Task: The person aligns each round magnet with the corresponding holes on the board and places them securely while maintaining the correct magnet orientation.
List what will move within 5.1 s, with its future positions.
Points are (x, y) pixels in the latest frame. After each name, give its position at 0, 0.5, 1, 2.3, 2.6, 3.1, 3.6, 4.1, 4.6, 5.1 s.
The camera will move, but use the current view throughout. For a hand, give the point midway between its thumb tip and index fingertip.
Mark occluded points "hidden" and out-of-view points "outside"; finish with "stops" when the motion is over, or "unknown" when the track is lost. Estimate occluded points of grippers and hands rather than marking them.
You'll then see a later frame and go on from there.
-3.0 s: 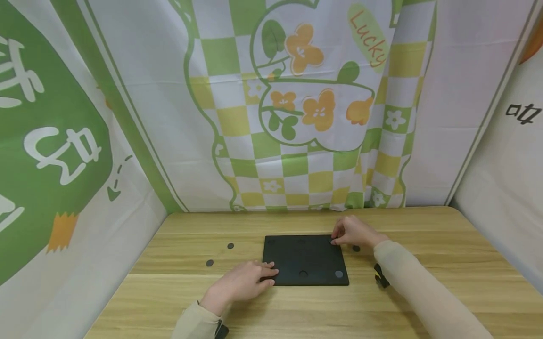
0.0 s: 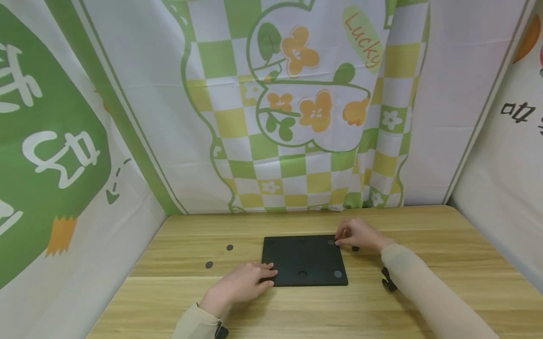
right hand: (327, 240) (333, 241) (338, 243) (342, 246) stops

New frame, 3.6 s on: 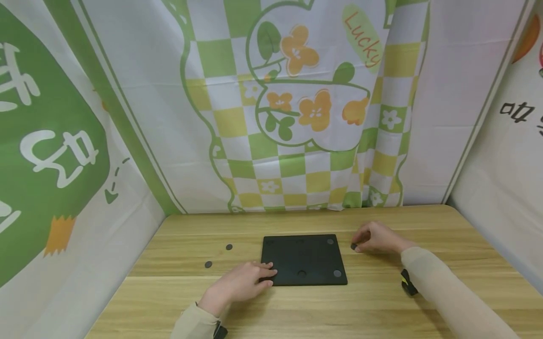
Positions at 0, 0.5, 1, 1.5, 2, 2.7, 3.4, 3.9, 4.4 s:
round dark gray magnet: (354, 246) (353, 246) (353, 246) (353, 246) (352, 246) (351, 245) (345, 241) (340, 239) (336, 238)
right hand: (345, 245) (344, 245) (344, 245) (345, 245) (344, 245) (343, 245) (337, 240) (332, 238) (327, 237)

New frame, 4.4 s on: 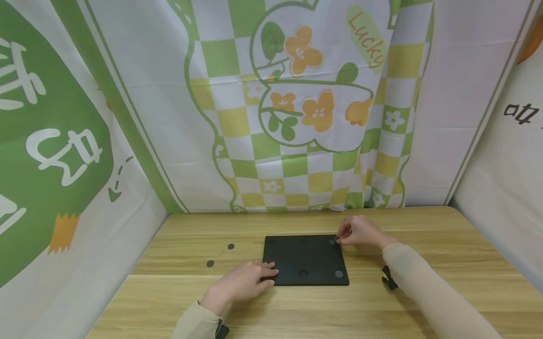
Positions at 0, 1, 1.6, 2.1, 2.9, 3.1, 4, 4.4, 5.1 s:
round dark gray magnet: (338, 238) (329, 240) (323, 241) (320, 241) (315, 241) (314, 241) (308, 242) (305, 241) (302, 241)
right hand: (329, 237) (320, 239) (315, 240) (312, 239) unknown

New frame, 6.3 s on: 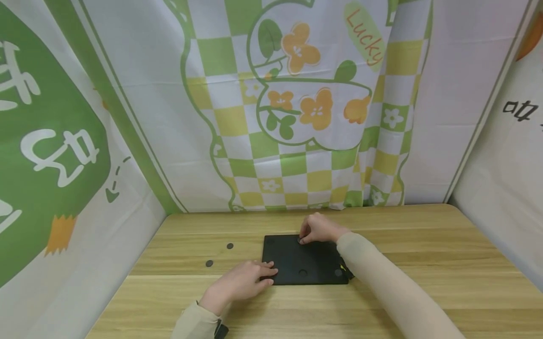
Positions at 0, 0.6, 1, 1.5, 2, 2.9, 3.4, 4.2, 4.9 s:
right hand: (292, 239) (292, 239) (293, 239) (292, 239) (297, 237) (305, 241) (308, 248) (312, 261) (317, 271)

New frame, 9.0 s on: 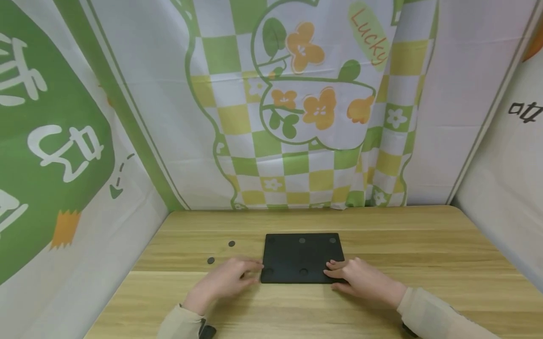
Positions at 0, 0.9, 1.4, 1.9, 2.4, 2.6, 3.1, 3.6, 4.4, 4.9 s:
left hand: (253, 271) (241, 269) (239, 270) (238, 272) stops

